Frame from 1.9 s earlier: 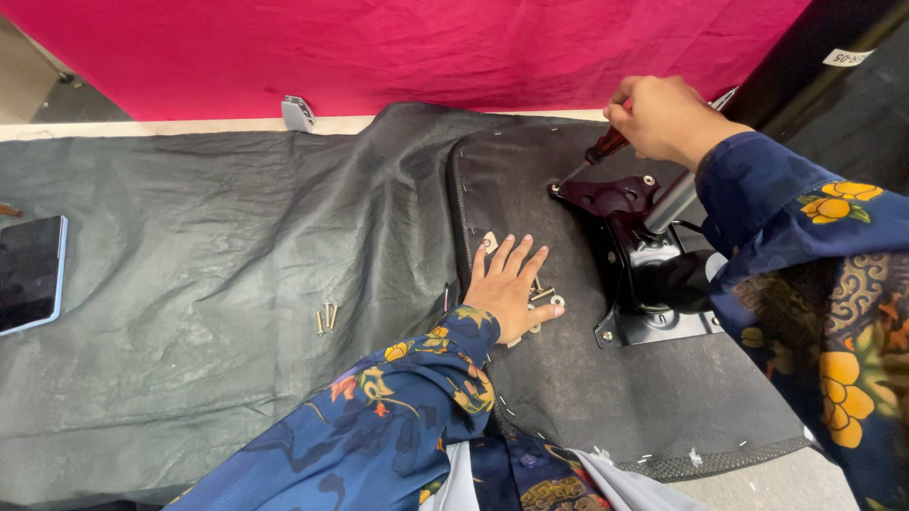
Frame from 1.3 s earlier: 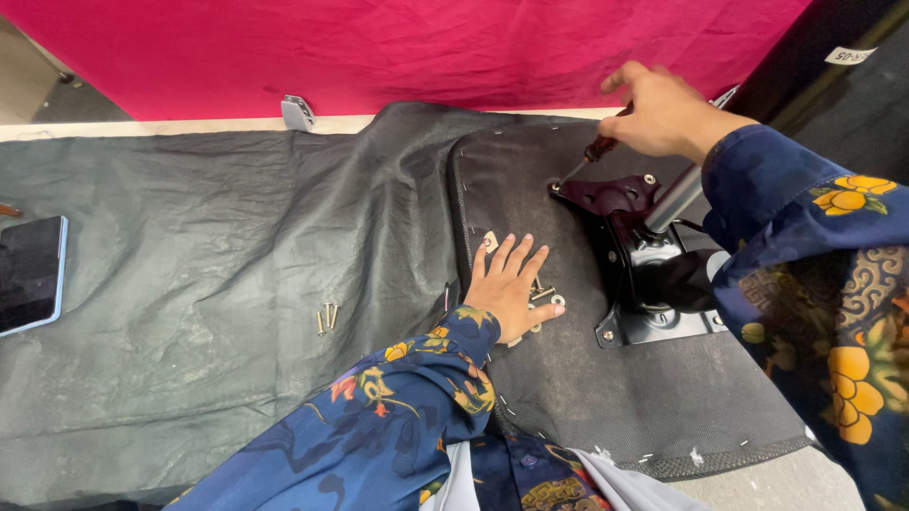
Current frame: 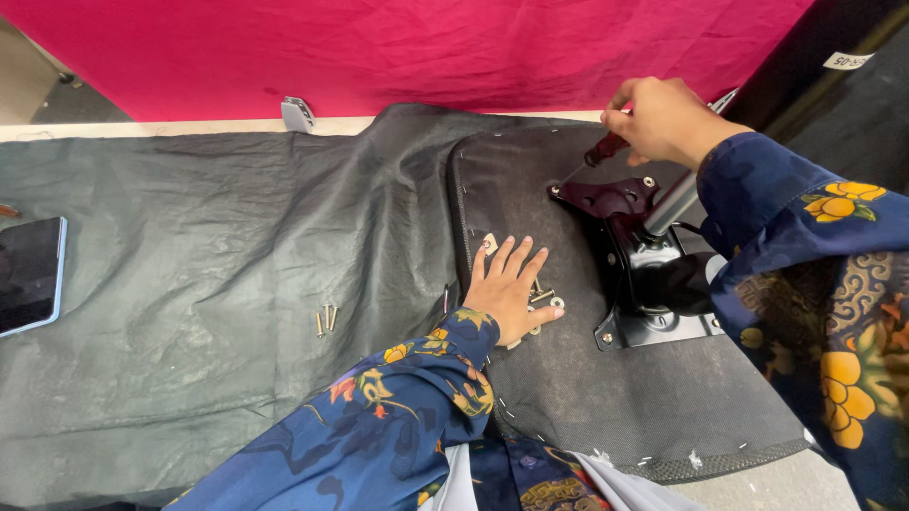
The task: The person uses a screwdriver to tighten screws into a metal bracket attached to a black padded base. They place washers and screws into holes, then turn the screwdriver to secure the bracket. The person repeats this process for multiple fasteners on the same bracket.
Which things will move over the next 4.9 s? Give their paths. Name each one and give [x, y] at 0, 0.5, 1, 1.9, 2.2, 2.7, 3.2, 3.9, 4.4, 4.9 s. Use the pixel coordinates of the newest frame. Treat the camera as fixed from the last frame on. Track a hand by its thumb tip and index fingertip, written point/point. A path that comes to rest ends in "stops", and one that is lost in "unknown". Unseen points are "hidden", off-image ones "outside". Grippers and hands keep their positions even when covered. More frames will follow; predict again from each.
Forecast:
red and black screwdriver: [601, 150] [600, 151] [600, 151] [600, 150] [598, 153] [600, 160] [585, 207] [577, 276] [579, 292] [599, 294]
brass-coloured screw: [543, 295] [543, 295] [543, 295] [543, 295] [543, 295] [543, 295] [543, 295] [543, 295] [557, 309] [638, 301]
left hand: [561, 311]/[541, 249] [562, 310]/[542, 249] [562, 310]/[542, 248] [561, 310]/[542, 249] [562, 311]/[542, 249] [561, 311]/[542, 248] [562, 308]/[543, 247] [542, 301]/[534, 277] [559, 315]/[554, 303] [588, 277]/[583, 272]
right hand: [604, 122]/[614, 113] [606, 131]/[612, 102] [611, 133]/[615, 96] [609, 117]/[611, 104] [603, 135]/[611, 101] [603, 138]/[620, 149] [604, 243]/[594, 224] [587, 326]/[578, 312] [587, 349]/[578, 328] [590, 357]/[608, 353]

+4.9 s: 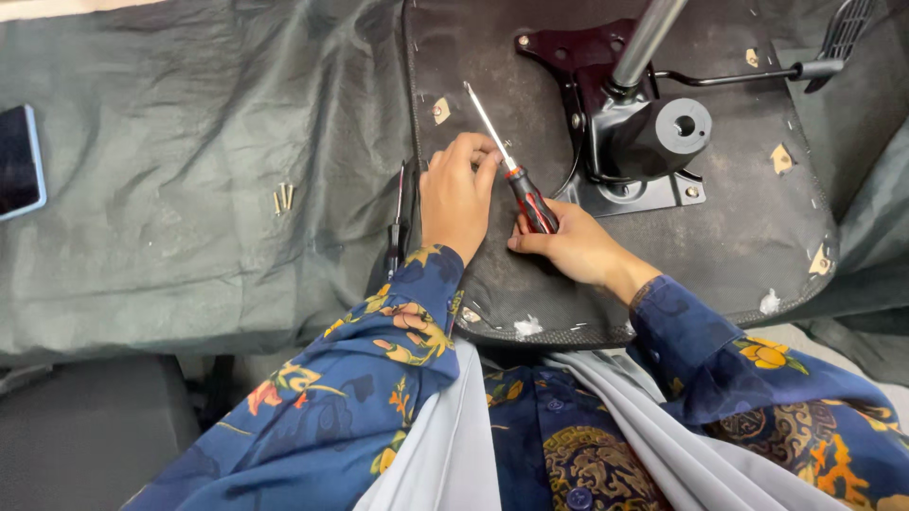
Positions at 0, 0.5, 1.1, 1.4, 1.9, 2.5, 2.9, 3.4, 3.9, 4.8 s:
red and black screwdriver: [517, 176] [694, 146] [814, 162] [858, 147] [901, 143] outside outside outside outside outside
brass-coloured screw: [566, 179] [664, 155] [733, 175] [746, 185] [789, 190] [849, 198] [835, 201] [819, 213] [810, 213] [817, 210]
left hand: [496, 157]/[494, 153] [675, 159]/[678, 142] [740, 183]/[740, 171] [749, 193]/[747, 186] [806, 216]/[796, 203] [876, 218]/[871, 197] [869, 215]/[863, 205] [849, 223]/[834, 219] [852, 223]/[825, 219] [849, 215]/[845, 203]
right hand: [512, 244]/[530, 238] [680, 225]/[692, 219] [784, 208]/[780, 215] [810, 192]/[799, 199] [829, 195]/[849, 194] [895, 190]/outside [867, 197]/[889, 194] outside/[906, 188] outside outside

